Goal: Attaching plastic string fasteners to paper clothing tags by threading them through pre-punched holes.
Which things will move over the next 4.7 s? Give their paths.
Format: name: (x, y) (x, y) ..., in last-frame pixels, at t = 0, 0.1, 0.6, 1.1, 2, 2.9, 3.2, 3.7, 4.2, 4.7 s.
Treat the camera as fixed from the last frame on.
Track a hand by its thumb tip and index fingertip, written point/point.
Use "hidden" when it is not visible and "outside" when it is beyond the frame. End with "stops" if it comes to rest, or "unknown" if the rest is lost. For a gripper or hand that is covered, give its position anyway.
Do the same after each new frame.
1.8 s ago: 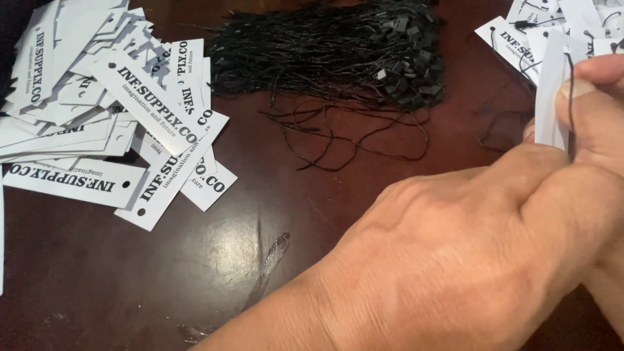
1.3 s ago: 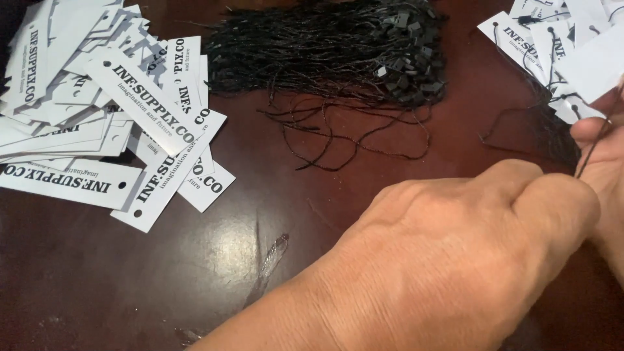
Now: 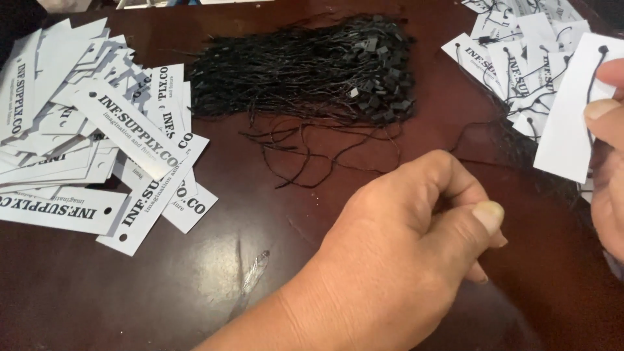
white paper clothing tag: (577, 109) (587, 108) (591, 99) (609, 110) outside outside outside stops
black string fastener: (589, 102) (599, 101) (613, 104) (615, 89) outside outside outside outside hidden hidden
left hand: (493, 209)/(479, 228) (477, 194)/(471, 217) (540, 255)/(514, 267) (529, 118)/(534, 132) (460, 37)/(457, 39) (309, 185)/(309, 162) (288, 176)/(298, 161) (332, 206)/(321, 181) (328, 200)/(319, 172) (331, 199)/(321, 174)
right hand: (593, 106)/(601, 77) (606, 105)/(607, 75) (615, 104)/outside (609, 114)/outside outside (599, 126)/(583, 100) (429, 180)/(407, 165) (415, 184)/(397, 155) (415, 149)/(400, 123) (424, 146)/(410, 129)

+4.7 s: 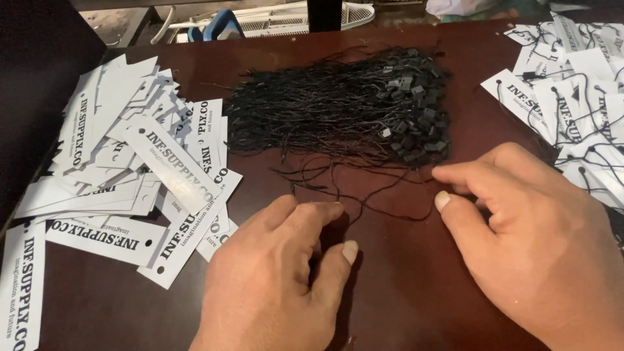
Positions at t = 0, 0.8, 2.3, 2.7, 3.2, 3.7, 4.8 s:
black string fastener: hidden hidden (448, 160) (483, 137) (522, 172) (440, 197) (548, 206)
left hand: (349, 245)/(341, 215) (349, 245)/(340, 218) (404, 168)/(404, 173) (369, 152)/(369, 157) (400, 163)/(397, 165) (313, 201)/(316, 199) (281, 198)/(278, 163)
right hand: (451, 193)/(436, 173) (448, 190)/(442, 159) (494, 167)/(483, 158) (585, 136)/(582, 121) outside (591, 202)/(573, 189) (621, 188)/(608, 186)

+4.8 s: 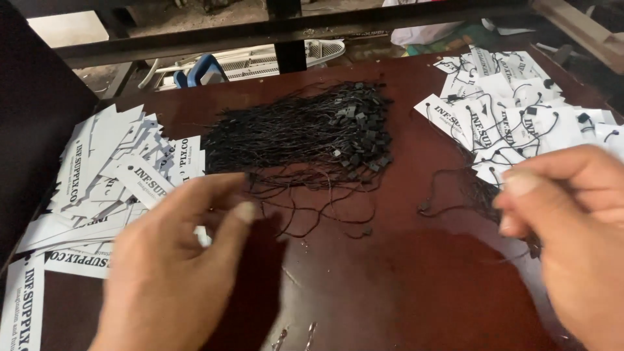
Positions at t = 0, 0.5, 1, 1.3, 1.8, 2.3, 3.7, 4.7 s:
white paper clothing tag: (148, 182) (148, 182) (148, 182) (148, 182) (148, 182) (148, 182) (127, 186) (391, 186)
black string fastener: (466, 202) (471, 205) (431, 187) (426, 204) (425, 206) (424, 208) (428, 208) hidden
left hand: (250, 213)/(248, 186) (136, 229)/(110, 209) (148, 234)/(128, 215) (153, 230)/(134, 210) (152, 234)/(136, 215) (155, 234)/(137, 219) (141, 197)/(92, 168) (373, 196)/(394, 169)
right hand: (510, 183)/(504, 182) (543, 185)/(543, 184) (419, 134)/(414, 146) (410, 132)/(404, 139) (399, 143)/(395, 155) (401, 145)/(397, 155) (403, 145)/(400, 150) (395, 146)/(394, 157)

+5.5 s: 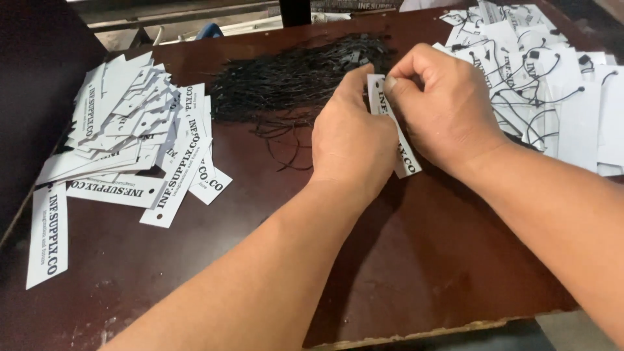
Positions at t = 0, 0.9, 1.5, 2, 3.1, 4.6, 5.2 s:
white paper clothing tag: (390, 125) (396, 132) (400, 140) (397, 142) (410, 138) (459, 100) (511, 48)
black string fastener: (386, 78) (380, 84) (382, 85) (378, 91) (385, 92) (455, 84) (479, 56)
left hand: (371, 123)/(372, 71) (381, 90)/(380, 85) (377, 95)/(387, 95) (372, 98)/(385, 94) (372, 99)/(377, 110) (435, 133)/(432, 126) (430, 167)/(431, 166)
right hand: (393, 84)/(394, 93) (401, 93)/(400, 100) (394, 96)/(395, 111) (389, 98)/(390, 112) (390, 98)/(386, 112) (483, 77)/(481, 63) (532, 67)/(519, 39)

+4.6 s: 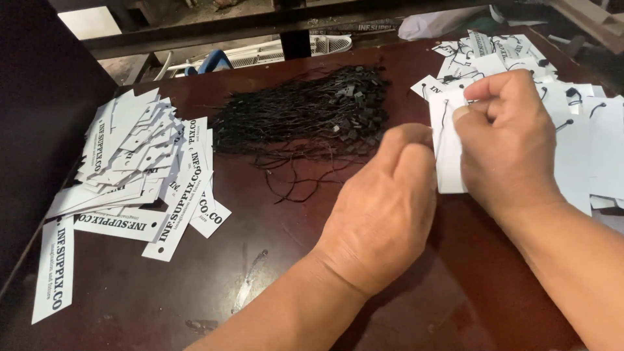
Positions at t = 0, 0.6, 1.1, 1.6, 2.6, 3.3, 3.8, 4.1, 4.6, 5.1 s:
white paper clothing tag: (449, 141) (497, 91) (496, 101) stops
black string fastener: (441, 132) (467, 96) (483, 93) stops
black string fastener: hidden hidden hidden (341, 183) (342, 185) (359, 162) (357, 160) (374, 175) (370, 180) (373, 171)
left hand: (425, 176)/(422, 169) (424, 203)/(424, 203) (389, 164)/(390, 169) (278, 139)/(282, 141) (307, 161)/(300, 158) (349, 167)/(350, 163) (305, 154)/(315, 144) (348, 185)/(366, 161) (342, 183)/(364, 150) (369, 193)/(382, 137)
right hand: (472, 116)/(470, 103) (520, 104)/(507, 77) (552, 100)/(533, 59) (411, 127)/(399, 121) (366, 179)/(373, 185) (376, 162)/(370, 158) (423, 142)/(407, 135) (374, 183)/(350, 138) (375, 168)/(371, 174) (390, 167)/(373, 145)

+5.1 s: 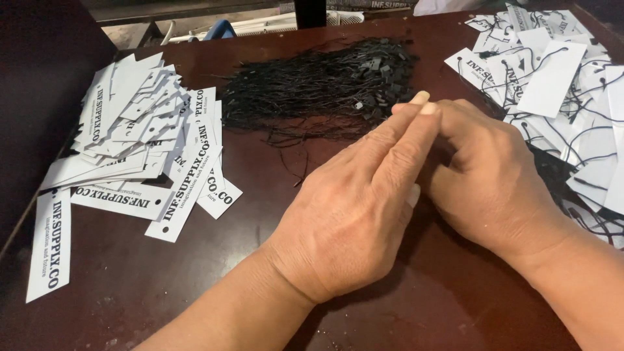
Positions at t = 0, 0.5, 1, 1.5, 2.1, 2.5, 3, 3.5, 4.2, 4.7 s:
black string fastener: (408, 152) (412, 142) (400, 143) (389, 144) (378, 162) (384, 161) (398, 163) stops
left hand: (405, 177)/(431, 112) (390, 161)/(405, 104) (457, 222)/(429, 103) (344, 143)/(356, 134) (371, 159)/(377, 109) (374, 157)/(383, 114) (211, 141)/(169, 127) (168, 146)/(144, 139) (168, 144)/(135, 139) (166, 143)/(133, 139)
right hand: (423, 150)/(406, 124) (419, 137)/(416, 151) (415, 146)/(408, 155) (421, 129)/(416, 142) (392, 166)/(390, 156) (392, 164)/(401, 167) (408, 148)/(411, 157) stops

